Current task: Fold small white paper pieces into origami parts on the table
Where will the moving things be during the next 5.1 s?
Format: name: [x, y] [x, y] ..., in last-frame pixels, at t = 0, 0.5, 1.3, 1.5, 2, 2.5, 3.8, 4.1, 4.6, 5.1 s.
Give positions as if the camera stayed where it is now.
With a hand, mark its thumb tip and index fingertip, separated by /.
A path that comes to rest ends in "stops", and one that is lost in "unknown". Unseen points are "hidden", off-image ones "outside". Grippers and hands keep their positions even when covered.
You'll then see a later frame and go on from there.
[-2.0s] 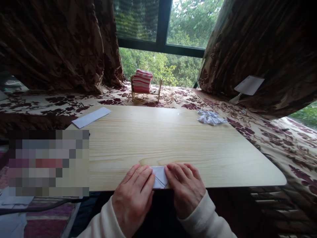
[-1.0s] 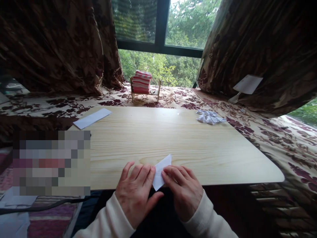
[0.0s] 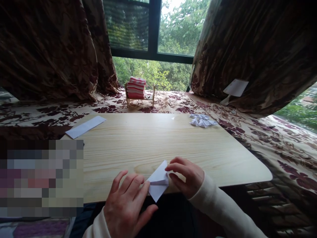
left hand: [156, 200]/[153, 185] [156, 192]/[161, 185] [157, 192]/[163, 180] [163, 196]/[164, 178] [160, 193]/[162, 179] [160, 195]/[163, 179] [153, 197]/[156, 176] [154, 200]/[160, 181] [160, 197]/[163, 181] [165, 202]/[164, 179]
right hand: [171, 172]/[164, 170] [172, 175]/[166, 175] [170, 178]/[168, 180] [170, 181]/[167, 182] [163, 178]/[154, 169] [163, 176]/[158, 166] [165, 177]/[157, 167] [165, 175]/[159, 166] [163, 169]/[162, 163] [162, 166]/[162, 167]

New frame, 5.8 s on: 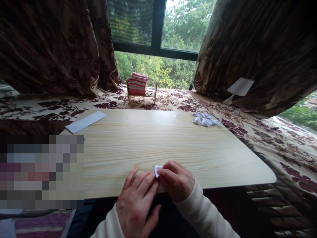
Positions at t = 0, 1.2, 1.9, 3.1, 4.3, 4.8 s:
small white origami paper: [158, 173] [163, 176] [162, 177] [162, 178] stops
left hand: [158, 201]/[163, 181] [155, 172]/[159, 176] [156, 172]/[157, 178] [159, 192]/[166, 178] [155, 192]/[162, 180] [151, 192]/[157, 186]
right hand: [161, 174]/[156, 174] [171, 181]/[165, 179] [172, 181]/[163, 172] [168, 184]/[161, 170] [179, 174]/[170, 165] [167, 181]/[161, 171]

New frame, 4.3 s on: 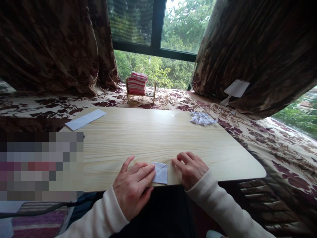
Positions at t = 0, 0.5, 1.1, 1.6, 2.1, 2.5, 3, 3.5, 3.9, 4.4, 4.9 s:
small white origami paper: [159, 173] [158, 173] [158, 172] [161, 181] [157, 147] [155, 150] [155, 153] [156, 153] [154, 155] [152, 151] [153, 158]
left hand: [154, 184]/[161, 173] [150, 185]/[156, 179] [153, 180]/[151, 180] [148, 181]/[149, 179] [151, 149]/[155, 148] [151, 148]/[156, 146] [153, 149]/[157, 148] [153, 149]/[156, 151] [150, 147]/[151, 150] [148, 145]/[148, 145] [153, 147]/[152, 156]
right hand: [177, 169]/[168, 160] [165, 175]/[160, 166] [158, 167]/[159, 165] [160, 172]/[162, 172] [162, 149]/[161, 138] [160, 148]/[155, 146] [160, 148]/[156, 149] [157, 151]/[156, 151] [157, 148]/[157, 153] [160, 145]/[158, 152] [157, 149]/[159, 157]

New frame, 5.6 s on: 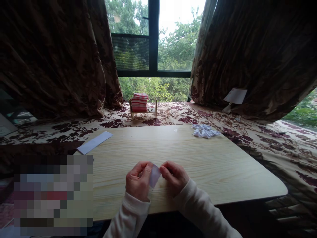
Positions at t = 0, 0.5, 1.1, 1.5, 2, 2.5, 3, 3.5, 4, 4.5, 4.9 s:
small white origami paper: [154, 175] [159, 168] [159, 170] [159, 169] [155, 166] [160, 166] [160, 167] [159, 169] [160, 169] [155, 171] [154, 169]
left hand: [152, 164]/[152, 166] [158, 168]/[161, 175] [153, 170]/[155, 179] [153, 169]/[154, 179] [149, 168]/[150, 174] [157, 173]/[158, 167] [157, 174]/[158, 166] [153, 171]/[151, 159] [156, 174]/[158, 163] [149, 168]/[150, 164] [151, 165]/[152, 165]
right hand: [161, 168]/[162, 175] [164, 162]/[163, 169] [161, 162]/[163, 171] [164, 161]/[165, 170] [171, 158]/[168, 163] [160, 172]/[157, 159] [159, 170]/[156, 161] [163, 161]/[158, 161] [166, 161]/[161, 163] [159, 171]/[157, 160] [160, 170]/[155, 164]

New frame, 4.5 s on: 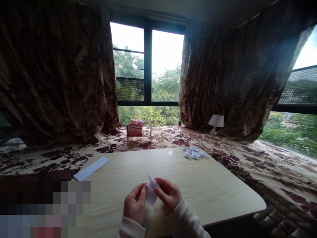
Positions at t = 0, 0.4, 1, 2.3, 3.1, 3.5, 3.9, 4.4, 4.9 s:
small white origami paper: [152, 190] [151, 188] [149, 189] [143, 185] [142, 185] [143, 190] [153, 203] [154, 205] [155, 209]
left hand: [147, 186]/[148, 185] [149, 184]/[149, 185] [148, 183]/[149, 183] [143, 181]/[142, 181] [141, 181]/[141, 182] [142, 181]/[143, 182] [151, 188]/[151, 194] [151, 189]/[150, 191] [148, 212]/[151, 217]
right hand: [155, 189]/[153, 181] [156, 188]/[152, 184] [159, 185]/[157, 181] [153, 199]/[148, 204] [145, 209]/[140, 207] [154, 199]/[149, 204] [165, 222]/[161, 224] [159, 209]/[157, 213] [163, 212]/[159, 213]

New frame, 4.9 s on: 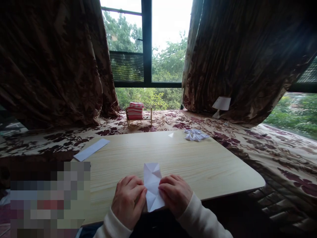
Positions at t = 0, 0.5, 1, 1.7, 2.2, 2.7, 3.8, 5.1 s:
left hand: [146, 190]/[149, 193] [151, 191]/[154, 191] [153, 188]/[153, 178] [152, 187]/[154, 179] [150, 189]/[158, 182] [149, 186]/[159, 181] [147, 189]/[157, 182] [146, 182]/[149, 181]
right hand: [161, 189]/[158, 190] [160, 182]/[161, 176] [160, 179]/[160, 182] [158, 177]/[159, 179] [165, 177]/[159, 177] [168, 177]/[157, 177] [162, 186]/[159, 184] [164, 186]/[159, 183]

